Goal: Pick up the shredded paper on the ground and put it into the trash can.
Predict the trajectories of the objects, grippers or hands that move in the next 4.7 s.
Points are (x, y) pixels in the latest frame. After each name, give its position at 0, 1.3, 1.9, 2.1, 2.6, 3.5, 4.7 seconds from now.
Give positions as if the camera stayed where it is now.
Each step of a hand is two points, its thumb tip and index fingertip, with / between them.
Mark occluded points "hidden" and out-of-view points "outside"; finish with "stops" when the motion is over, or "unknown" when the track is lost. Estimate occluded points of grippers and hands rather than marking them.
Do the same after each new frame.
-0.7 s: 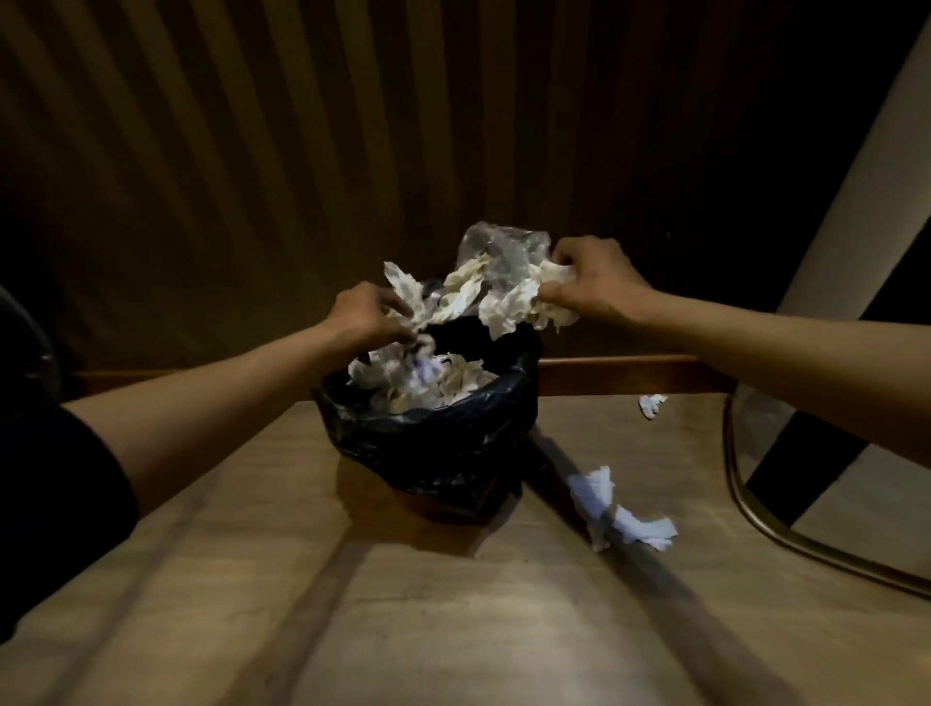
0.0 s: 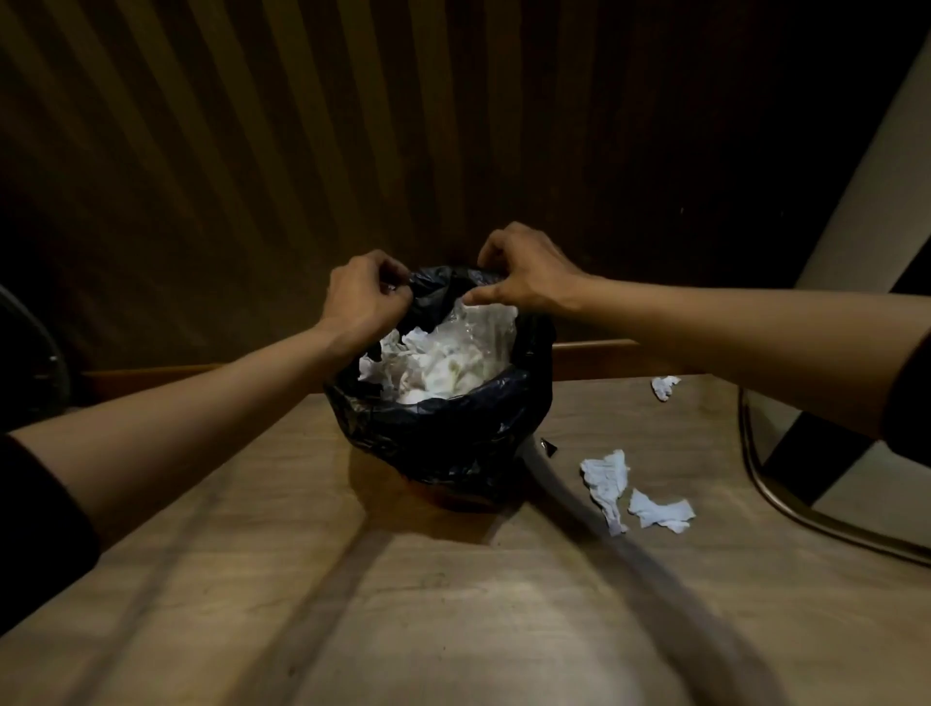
small crumpled paper scrap: (665, 387) (665, 387) (670, 376) (667, 383) (669, 419) hidden hidden
long white paper scrap: (607, 486) (607, 486) (607, 486) (607, 486) (607, 486) (622, 520) (396, 353)
bow-shaped white paper scrap: (662, 512) (662, 512) (662, 512) (662, 512) (662, 512) hidden (592, 326)
left hand: (405, 286)/(407, 271) (556, 461)/(558, 446) (559, 466)/(572, 471) (565, 469)/(567, 470) (554, 479)/(565, 468) (627, 536)/(618, 510) (406, 346)/(412, 323)
right hand: (468, 295)/(484, 263) (677, 430)/(686, 422) (661, 408)/(658, 386) (667, 409)/(662, 410) (670, 427)/(671, 423) (682, 542)/(672, 536) (597, 340)/(594, 333)

